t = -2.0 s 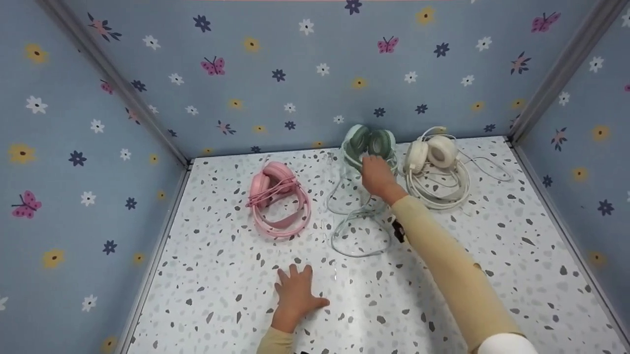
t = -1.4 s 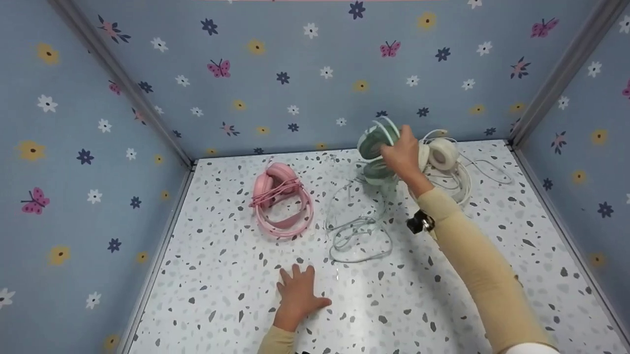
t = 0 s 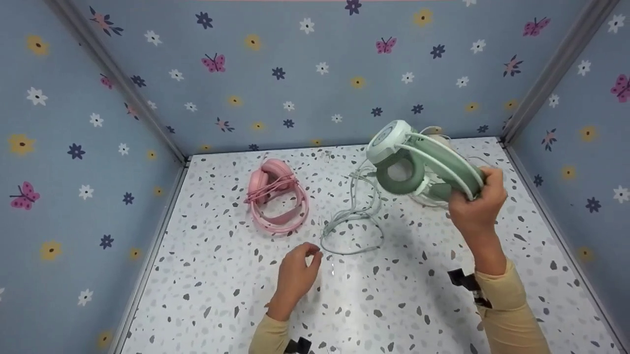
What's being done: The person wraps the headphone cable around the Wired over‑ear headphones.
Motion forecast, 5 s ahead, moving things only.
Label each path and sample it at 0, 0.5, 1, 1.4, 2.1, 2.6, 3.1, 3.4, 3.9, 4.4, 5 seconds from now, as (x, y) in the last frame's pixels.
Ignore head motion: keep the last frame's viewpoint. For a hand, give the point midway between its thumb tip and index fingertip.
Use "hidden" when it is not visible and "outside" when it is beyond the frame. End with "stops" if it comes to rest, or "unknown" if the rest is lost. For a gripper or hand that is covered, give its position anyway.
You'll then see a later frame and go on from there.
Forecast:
green over-ear headphones: (418, 164) (419, 185) (383, 200) (396, 173) (436, 169) (473, 161) (445, 175) (416, 210) (403, 250) (398, 233) (401, 211)
left hand: (313, 245) (324, 229) unknown
right hand: (458, 174) (455, 181) (429, 207) (427, 199) (457, 179) (494, 174) (469, 182) (436, 195) (427, 217) (432, 211) (430, 189)

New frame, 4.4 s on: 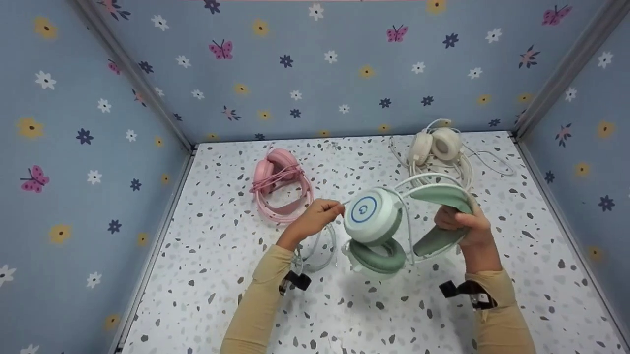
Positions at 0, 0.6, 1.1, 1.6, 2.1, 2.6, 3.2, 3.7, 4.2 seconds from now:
green over-ear headphones: (404, 225) (408, 203) (420, 194) (407, 236) (409, 213) (458, 157) (469, 144) (502, 137) (507, 137)
left hand: (333, 207) (314, 199) (313, 214) (329, 168) (351, 205) (348, 250) (337, 257) (318, 235) (316, 226)
right hand: (439, 204) (438, 181) (443, 178) (430, 208) (453, 192) (497, 177) (513, 157) (545, 161) (552, 164)

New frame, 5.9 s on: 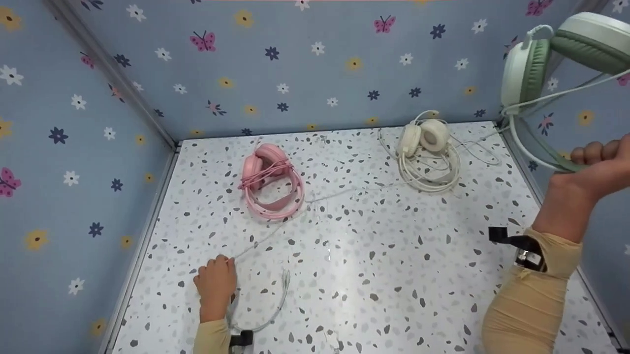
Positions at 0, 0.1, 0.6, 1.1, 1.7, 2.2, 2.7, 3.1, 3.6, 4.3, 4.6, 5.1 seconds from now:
green over-ear headphones: (571, 90) (560, 95) (454, 137) (405, 160) (459, 139) (468, 140) (438, 168) (420, 217) (417, 229) (496, 126) (493, 130) (483, 137)
left hand: (225, 254) (229, 247) (368, 198) (399, 197) (333, 226) (324, 251) (289, 224) (289, 169) (331, 187) (313, 246) (307, 247) (306, 246)
right hand: (609, 145) (598, 146) (510, 156) (465, 163) (502, 141) (511, 140) (466, 149) (435, 179) (448, 184) (521, 159) (525, 157) (521, 142)

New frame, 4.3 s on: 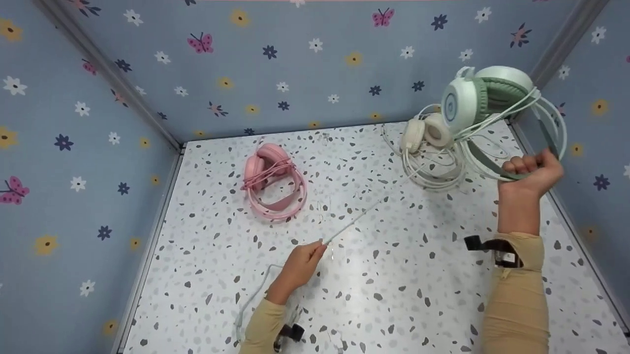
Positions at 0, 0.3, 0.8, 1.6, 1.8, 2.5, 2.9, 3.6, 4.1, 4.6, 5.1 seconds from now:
green over-ear headphones: (501, 120) (498, 125) (487, 131) (418, 214) (412, 232) (452, 141) (441, 144) (443, 141) (433, 161) (406, 218) (394, 240)
left hand: (314, 246) (307, 247) (305, 247) (297, 168) (308, 166) (329, 219) (331, 232) (337, 245) (326, 229) (317, 191) (331, 197)
right hand: (528, 154) (532, 152) (528, 137) (431, 176) (427, 186) (490, 166) (483, 163) (480, 147) (462, 147) (417, 182) (418, 193)

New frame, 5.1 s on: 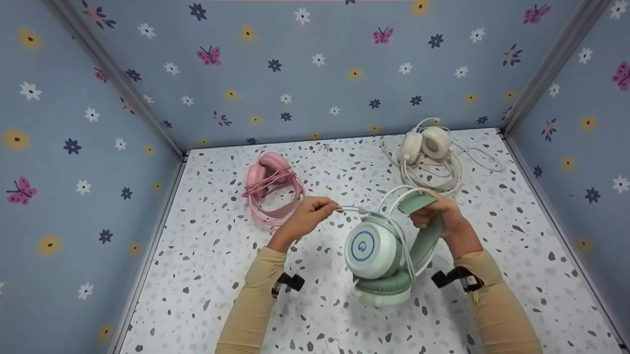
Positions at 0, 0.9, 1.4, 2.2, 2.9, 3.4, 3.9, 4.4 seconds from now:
green over-ear headphones: (392, 247) (374, 200) (367, 206) (345, 183) (333, 170) stops
left hand: (332, 204) (337, 220) (342, 222) (311, 186) (302, 165) (305, 170) (310, 204) (311, 270)
right hand: (416, 201) (412, 205) (400, 222) (378, 214) (365, 244) (365, 252) (366, 255) (379, 264)

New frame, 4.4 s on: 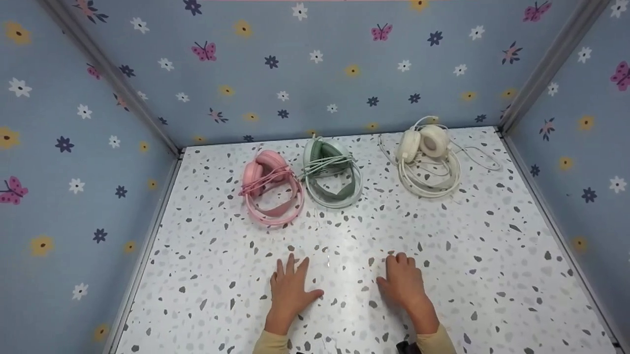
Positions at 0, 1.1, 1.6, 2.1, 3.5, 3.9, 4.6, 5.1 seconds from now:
cream over-ear headphones: (428, 160) (428, 160) (426, 160) (427, 159) (411, 168) (398, 185) (385, 210) (370, 225)
left hand: (308, 269) (309, 268) (309, 268) (309, 269) (308, 269) (308, 269) (306, 267) (312, 242)
right hand: (376, 263) (410, 183) (415, 184) (423, 177) (443, 183) (441, 195) (428, 209) (415, 212)

